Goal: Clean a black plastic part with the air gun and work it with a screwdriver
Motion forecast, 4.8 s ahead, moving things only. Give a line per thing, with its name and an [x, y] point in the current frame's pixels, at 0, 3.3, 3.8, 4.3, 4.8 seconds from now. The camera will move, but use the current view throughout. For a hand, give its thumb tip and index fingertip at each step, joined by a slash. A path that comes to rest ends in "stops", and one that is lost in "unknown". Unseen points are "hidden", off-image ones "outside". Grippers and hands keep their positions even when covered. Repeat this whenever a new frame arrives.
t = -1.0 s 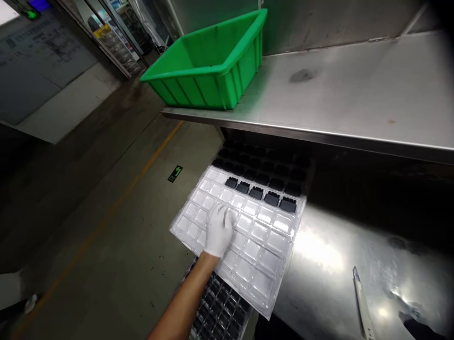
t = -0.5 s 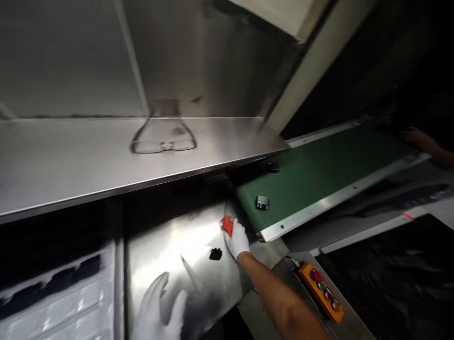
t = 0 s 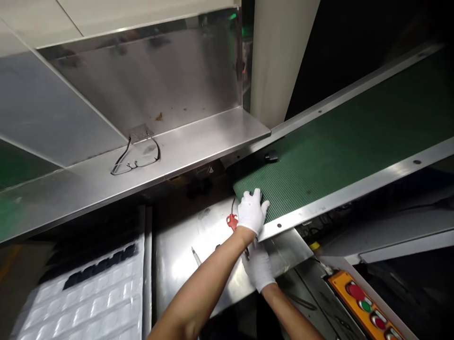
red air gun with metal nozzle: hidden [201, 240] [201, 248] [165, 270] [165, 270]
black plastic part: [255, 195] [164, 326] [164, 312] [160, 326] outside
black plastic part: [271, 157] hidden [162, 263] stops
slim silver blade tool: [196, 257] [196, 257] [196, 257] [197, 265] [199, 268]
left hand: [267, 202]/[258, 191] [145, 328]/[155, 311] [104, 326]/[118, 322] outside/[111, 337] outside

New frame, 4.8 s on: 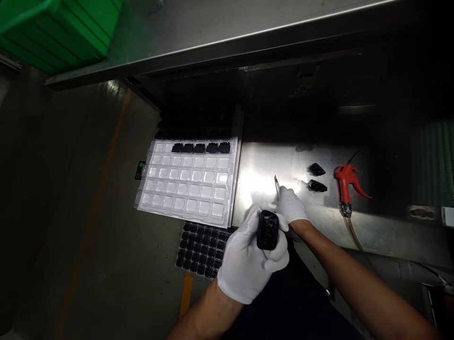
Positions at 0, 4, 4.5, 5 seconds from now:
black plastic part: [267, 230] [297, 281] [281, 253] [416, 329]
slim silver blade tool: [278, 190] [287, 195] stops
left hand: [258, 211]/[275, 214] [264, 293]/[311, 208] [234, 232]/[288, 194] unknown

